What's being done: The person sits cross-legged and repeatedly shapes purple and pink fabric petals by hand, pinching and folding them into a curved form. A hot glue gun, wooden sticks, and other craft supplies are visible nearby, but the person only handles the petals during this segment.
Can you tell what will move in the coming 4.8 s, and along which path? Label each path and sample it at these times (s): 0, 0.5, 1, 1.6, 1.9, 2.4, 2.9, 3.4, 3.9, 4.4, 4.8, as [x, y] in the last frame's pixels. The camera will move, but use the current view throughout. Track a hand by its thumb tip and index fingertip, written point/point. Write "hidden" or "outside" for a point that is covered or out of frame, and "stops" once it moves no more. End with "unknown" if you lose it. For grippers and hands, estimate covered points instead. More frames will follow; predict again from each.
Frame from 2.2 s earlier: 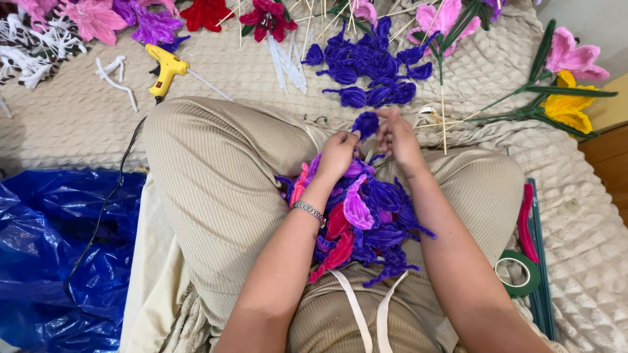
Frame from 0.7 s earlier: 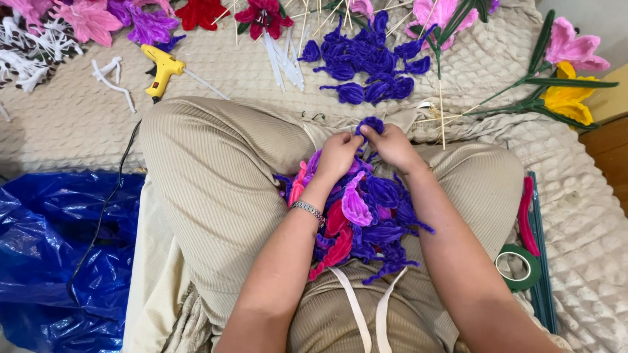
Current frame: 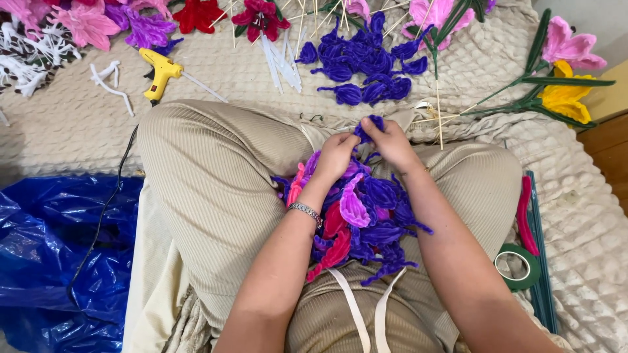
dark purple fabric petal: [369, 127] [369, 130] [389, 115] hidden hidden hidden hidden hidden hidden hidden hidden
dark purple fabric petal: hidden hidden hidden hidden hidden hidden [368, 128] [332, 117] [358, 113] [363, 127] [362, 123]
left hand: [358, 140]/[361, 148] [358, 140]/[360, 149] [352, 124]/[359, 149] [354, 124]/[359, 149] [354, 125]/[359, 148] [348, 122]/[358, 147] [354, 120]/[360, 144] [350, 124]/[341, 120] [358, 129]/[360, 131] [366, 143]/[365, 147] [358, 139]/[360, 147]
right hand: [360, 120]/[363, 139] [366, 118]/[365, 137] [389, 110]/[387, 111] [379, 124]/[379, 120] [359, 158]/[365, 137] [366, 154]/[362, 149] [396, 111]/[397, 102] [357, 151]/[355, 143] [372, 118]/[369, 112] [355, 134]/[358, 130] [359, 128]/[373, 139]

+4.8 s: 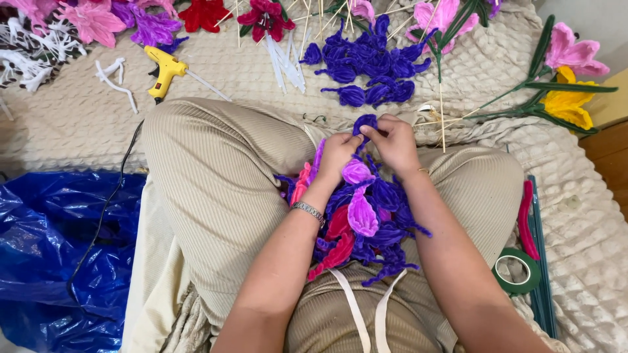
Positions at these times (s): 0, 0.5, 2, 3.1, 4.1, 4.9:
right hand: [362, 129]/[375, 140] [354, 134]/[362, 137] [358, 133]/[374, 147] [358, 122]/[361, 141] [360, 126]/[361, 137] [368, 118]/[372, 138]

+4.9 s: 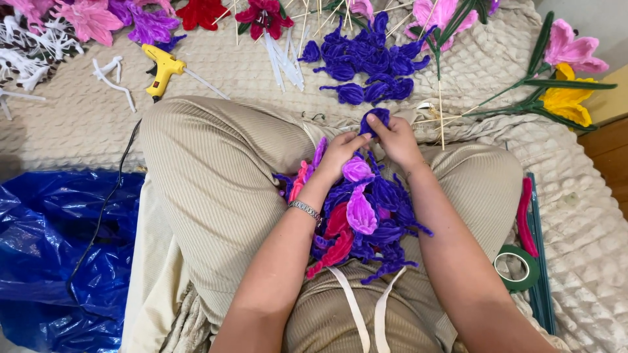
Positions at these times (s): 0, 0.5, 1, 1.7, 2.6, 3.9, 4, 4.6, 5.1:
dark purple fabric petal: [374, 121] [365, 127] [368, 124] [373, 126] [371, 123] [368, 121] [366, 123] [365, 123] [356, 118]
left hand: [368, 136]/[370, 144] [359, 155]/[359, 140] [359, 138]/[362, 146] [363, 140]/[365, 145] [361, 138]/[365, 143] [358, 132]/[360, 142] [361, 133]/[359, 141] [370, 141]/[365, 146] [358, 131]/[353, 138]
right hand: [368, 116]/[373, 136] [354, 120]/[358, 135] [358, 122]/[364, 138] [361, 114]/[358, 123] [361, 115]/[360, 130] [367, 118]/[367, 130] [366, 120]/[367, 134] [364, 121]/[366, 128] [367, 114]/[365, 124]

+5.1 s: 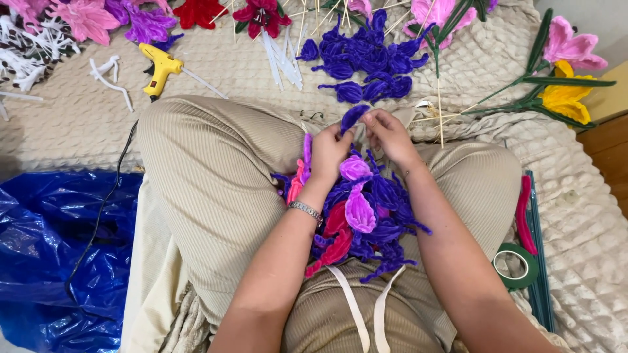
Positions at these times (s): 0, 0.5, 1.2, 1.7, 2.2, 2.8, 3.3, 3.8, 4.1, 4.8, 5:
dark purple fabric petal: [353, 117] [373, 117] [362, 122] [370, 128] [370, 130] [392, 114] [338, 72] stops
dark purple fabric petal: hidden hidden hidden hidden hidden hidden hidden hidden [378, 162] [355, 113] [369, 119]
left hand: [356, 130]/[351, 137] [372, 139]/[364, 130] [357, 137]/[358, 146] [363, 144]/[364, 150] [363, 141]/[363, 149] [349, 129]/[359, 148] [355, 135]/[360, 145] [354, 134]/[360, 141] [355, 129]/[362, 143] [361, 130]/[357, 119] [365, 137]/[352, 127]
right hand: [365, 113]/[363, 123] [384, 105]/[377, 109] [357, 125]/[361, 131] [350, 127]/[355, 133] [360, 119]/[368, 137] [391, 101]/[393, 104] [389, 103]/[387, 92] [367, 158]/[360, 153] [372, 166]/[371, 153] [358, 135]/[362, 131] [359, 123]/[361, 129]

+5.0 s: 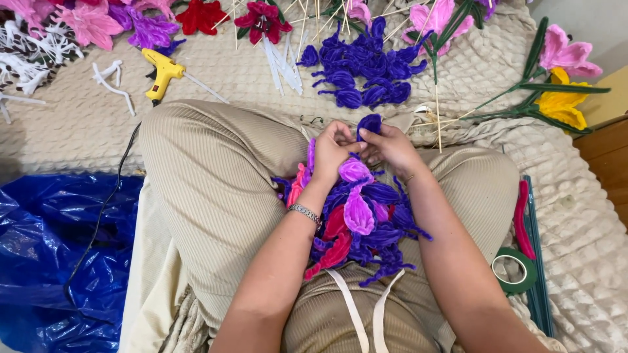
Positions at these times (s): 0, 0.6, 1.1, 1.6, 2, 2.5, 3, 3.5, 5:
dark purple fabric petal: [369, 126] [373, 132] [368, 130] [364, 133] [364, 137] [364, 139] [366, 137] [364, 131] [369, 94]
left hand: [365, 143]/[353, 133] [363, 140]/[365, 146] [359, 137]/[362, 148] [354, 139]/[357, 150] [362, 146]/[363, 156] [365, 153]/[364, 158] [361, 148]/[363, 152] stops
right hand: [360, 129]/[361, 136] [356, 129]/[358, 125] [362, 122]/[364, 139] [356, 129]/[358, 139] [359, 128]/[360, 137] [358, 125]/[358, 132] [354, 128]/[355, 136] [363, 122]/[362, 129] [355, 132]/[348, 115]

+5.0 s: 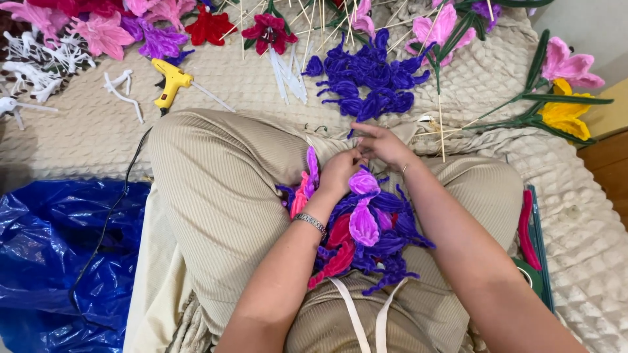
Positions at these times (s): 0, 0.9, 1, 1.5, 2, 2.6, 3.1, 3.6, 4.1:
dark purple fabric petal: hidden hidden hidden [354, 144] [375, 133] [384, 145] [381, 133] [375, 147] [368, 144]
light purple fabric petal: [362, 182] [362, 182] [362, 182] [367, 131] [383, 115] [396, 221] stops
left hand: [365, 160]/[362, 161] [362, 156]/[358, 161] [362, 195]/[351, 187] [352, 162]/[351, 141] [359, 184]/[355, 170] [354, 164]/[359, 141] [376, 156]/[377, 163] [372, 159]/[372, 169] [371, 155]/[372, 166]
right hand: [359, 142]/[352, 125] [383, 199]/[382, 177] [378, 218]/[366, 162] [368, 154]/[368, 142] [403, 143]/[385, 132] [376, 152]/[378, 138] [363, 134]/[363, 153] [370, 143]/[371, 134] [369, 146]/[378, 161]

